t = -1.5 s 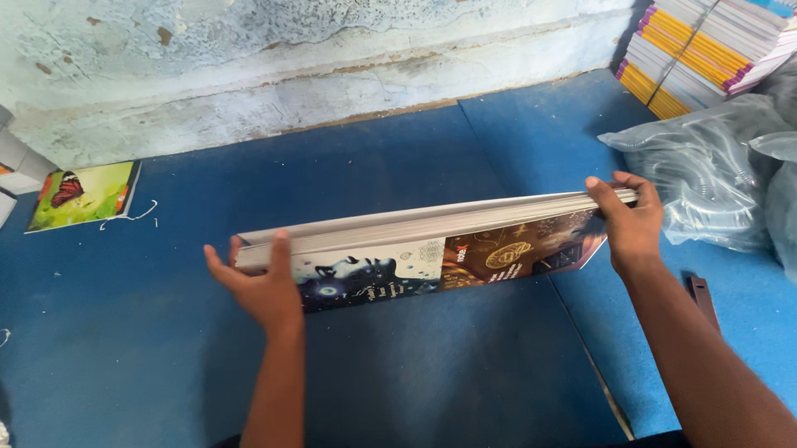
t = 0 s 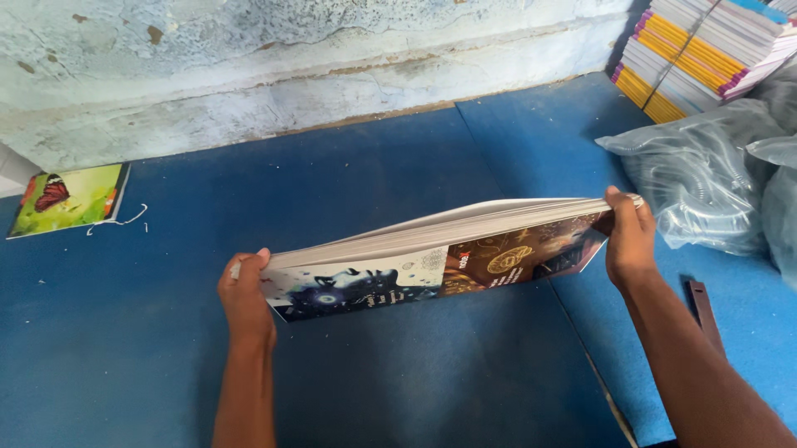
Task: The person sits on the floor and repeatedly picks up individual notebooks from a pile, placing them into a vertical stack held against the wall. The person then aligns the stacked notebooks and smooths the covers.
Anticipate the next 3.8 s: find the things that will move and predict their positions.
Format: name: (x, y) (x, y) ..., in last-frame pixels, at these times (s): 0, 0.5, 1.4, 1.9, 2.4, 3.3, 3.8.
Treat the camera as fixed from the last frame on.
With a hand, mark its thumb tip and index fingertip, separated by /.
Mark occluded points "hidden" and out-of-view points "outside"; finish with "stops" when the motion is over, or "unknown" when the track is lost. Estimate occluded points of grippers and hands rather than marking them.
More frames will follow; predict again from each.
stack of long notebooks with face and brown printed covers: (443, 261) (443, 261) (445, 263) (452, 224) (462, 190) (505, 187) (502, 190)
left hand: (263, 251)/(263, 268) (267, 251)/(265, 272) (201, 283)/(219, 258) (384, 248)/(369, 225) (417, 163)/(370, 128) (479, 155)/(418, 134) (473, 157)/(414, 133)
right hand: (615, 189)/(607, 195) (478, 245)/(490, 194) (432, 260)/(437, 232) (468, 218)/(478, 199) (518, 188)/(508, 170) (534, 194)/(533, 170) (536, 198)/(530, 175)

